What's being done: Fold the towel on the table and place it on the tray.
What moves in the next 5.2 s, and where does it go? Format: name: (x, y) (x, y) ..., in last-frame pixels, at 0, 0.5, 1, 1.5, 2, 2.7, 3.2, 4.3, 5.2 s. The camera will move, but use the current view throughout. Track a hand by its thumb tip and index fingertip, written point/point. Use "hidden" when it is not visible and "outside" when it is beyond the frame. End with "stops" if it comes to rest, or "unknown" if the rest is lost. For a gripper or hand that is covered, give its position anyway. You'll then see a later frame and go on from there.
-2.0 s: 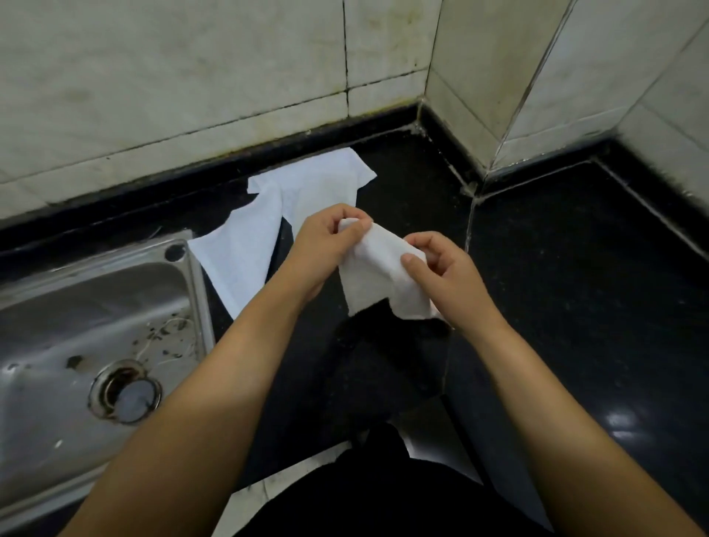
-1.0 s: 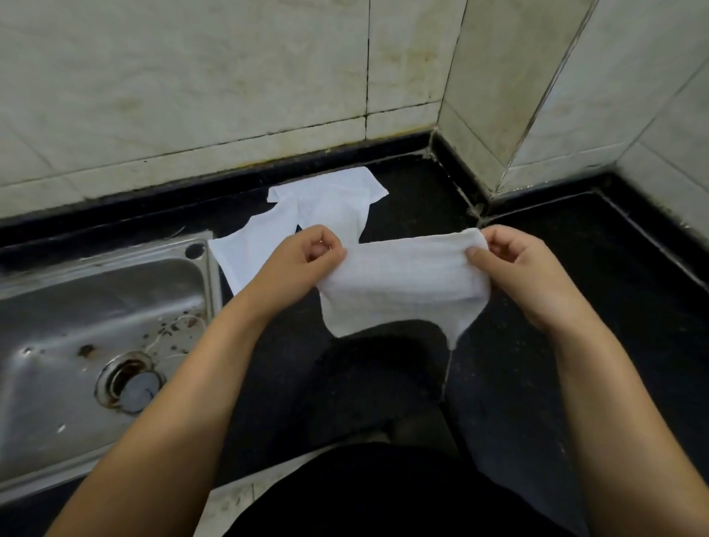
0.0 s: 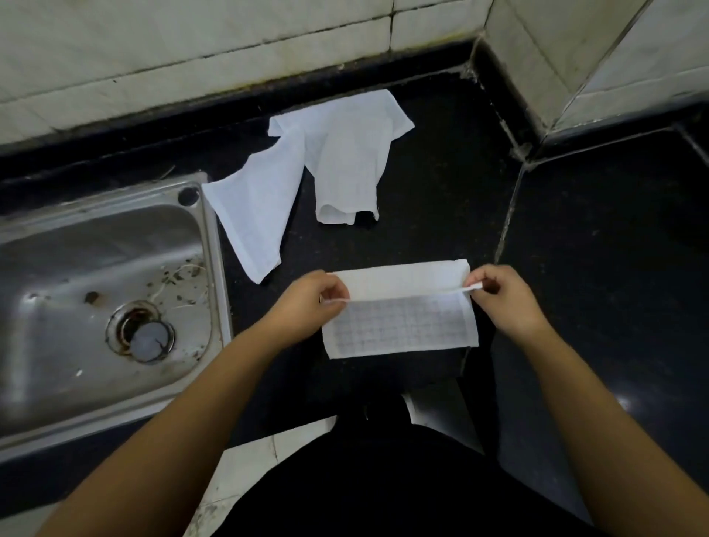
white square towel: (401, 312) (396, 314) (414, 334) (443, 269) (476, 200) (421, 278) (417, 291) (465, 297) outside
left hand: (344, 299)/(347, 301) (353, 356)/(352, 345) (461, 299)/(491, 300) (460, 214)/(460, 207) (450, 166)/(457, 176) (402, 231)/(403, 233) (370, 307)/(381, 303) (436, 281)/(440, 266) outside
right hand: (470, 290)/(463, 290) (494, 337)/(465, 334) (472, 332)/(478, 337) (508, 214)/(507, 210) (551, 179)/(557, 179) (464, 241)/(460, 239) (440, 334)/(435, 322) (497, 307)/(493, 304) outside

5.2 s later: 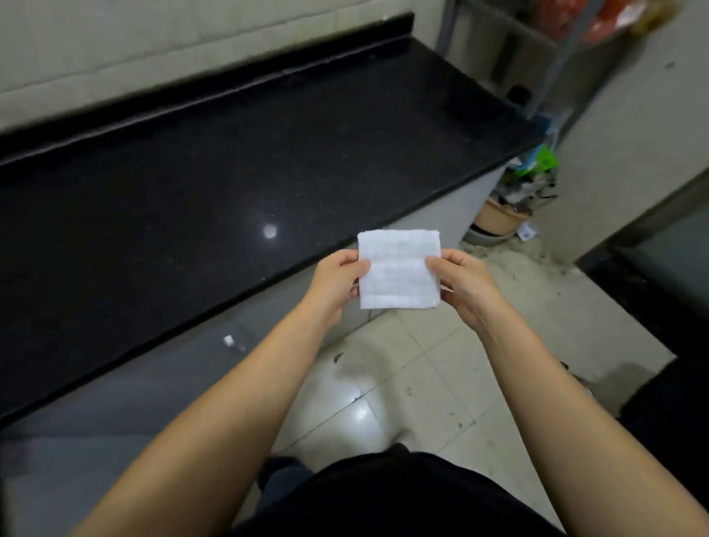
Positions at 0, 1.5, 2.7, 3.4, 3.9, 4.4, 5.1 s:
white square towel: (399, 269) outside outside hidden hidden hidden hidden
left hand: (365, 266)/(373, 261) outside outside (430, 193)/(420, 199) (299, 343)/(285, 355) (64, 504)/(52, 515) outside
right hand: (427, 260)/(424, 259) outside outside (431, 165)/(399, 152) (291, 297)/(251, 298) (72, 436)/(26, 446) outside

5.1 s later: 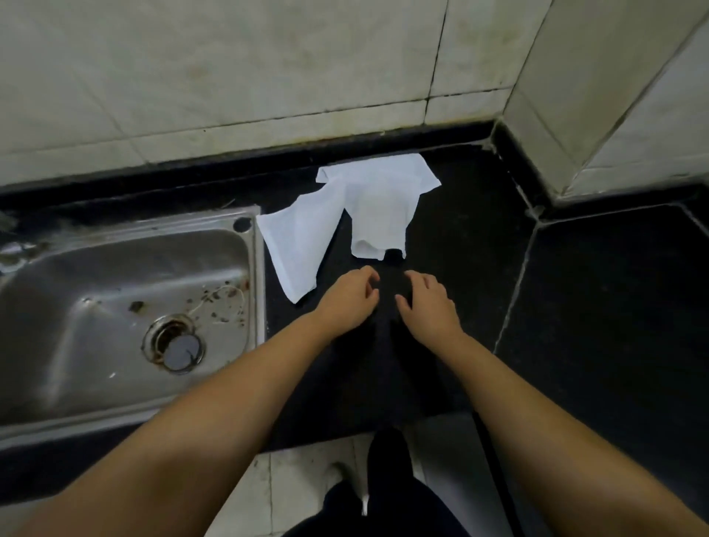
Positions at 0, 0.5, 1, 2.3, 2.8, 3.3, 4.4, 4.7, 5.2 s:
white square towel: (382, 219) (389, 201) (434, 231) (397, 318) (384, 317) (392, 314) (411, 318) (409, 306) (408, 311)
left hand: (376, 287)/(377, 279) (383, 250)/(387, 230) (356, 218)/(360, 221) (336, 295)/(333, 301) (336, 302)/(319, 303) (346, 311)/(342, 314) (389, 320)/(385, 319) (387, 285)/(376, 285) (390, 304)/(362, 297)
right hand: (397, 293)/(407, 268) (405, 245)/(406, 244) (496, 190)/(489, 189) (460, 292)/(457, 294) (407, 278)/(407, 258) (362, 279)/(364, 282) (431, 318)/(435, 322) (431, 276)/(429, 278) (406, 283)/(410, 264)

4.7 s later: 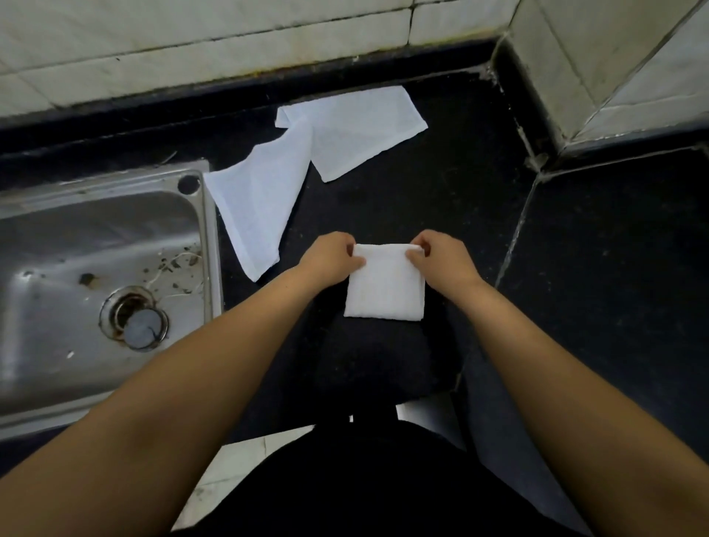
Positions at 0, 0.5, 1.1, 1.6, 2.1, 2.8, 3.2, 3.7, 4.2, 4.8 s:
white square towel: (385, 281) (385, 285) (382, 297) (376, 278) (416, 375) outside hidden hidden hidden hidden
left hand: (361, 257)/(347, 260) (364, 280)/(334, 271) (347, 268)/(334, 258) (351, 265)/(354, 265) (388, 349)/(399, 344) outside unknown
right hand: (412, 246)/(409, 248) (383, 254)/(388, 229) (402, 284)/(410, 281) (399, 276)/(401, 273) (446, 390)/(441, 383) outside unknown

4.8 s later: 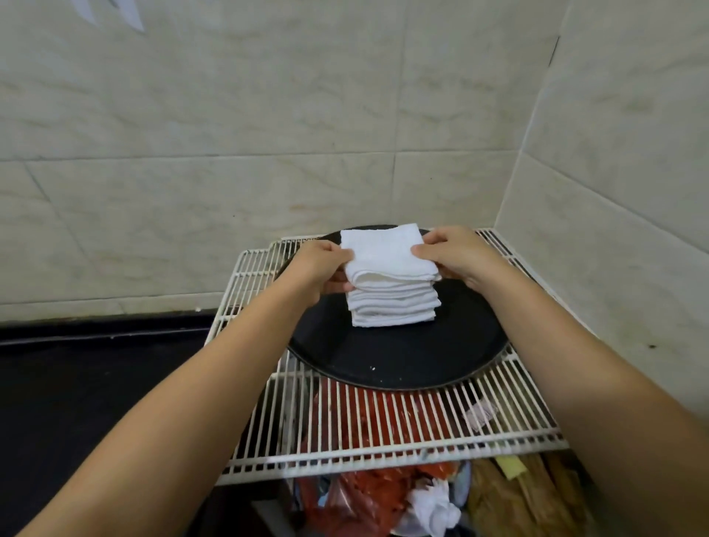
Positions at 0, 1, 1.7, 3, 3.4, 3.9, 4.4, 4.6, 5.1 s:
left hand: (352, 252)/(347, 259) outside outside unknown
right hand: (413, 249)/(413, 251) outside outside unknown

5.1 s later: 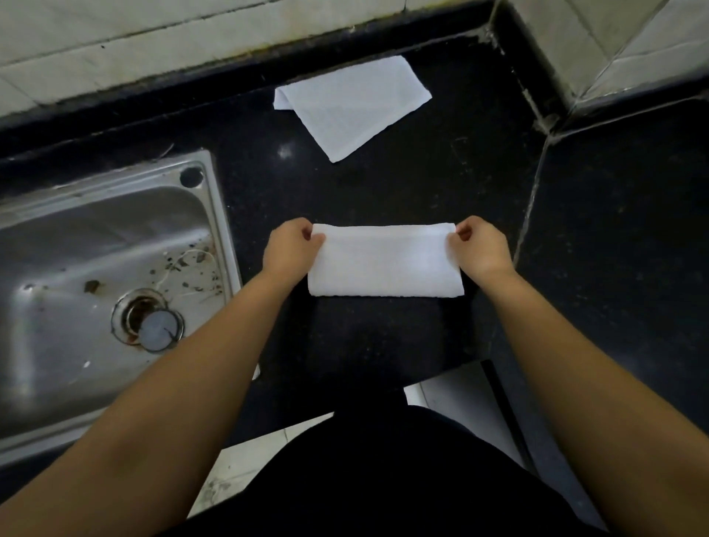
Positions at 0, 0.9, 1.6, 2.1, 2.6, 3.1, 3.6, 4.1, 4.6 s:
white square towel: (385, 260) (356, 274) (434, 250) (442, 259) (458, 283) outside hidden hidden hidden
left hand: (319, 231)/(314, 240) (323, 271)/(312, 264) (446, 274)/(448, 261) (398, 245)/(373, 238) (406, 246)/(404, 249) (492, 377)/(517, 379) outside outside unknown
right hand: (455, 231)/(453, 231) (322, 234)/(317, 228) (464, 227)/(443, 228) (444, 245)/(462, 240) (457, 257)/(457, 251) (553, 439)/(560, 428) outside outside unknown

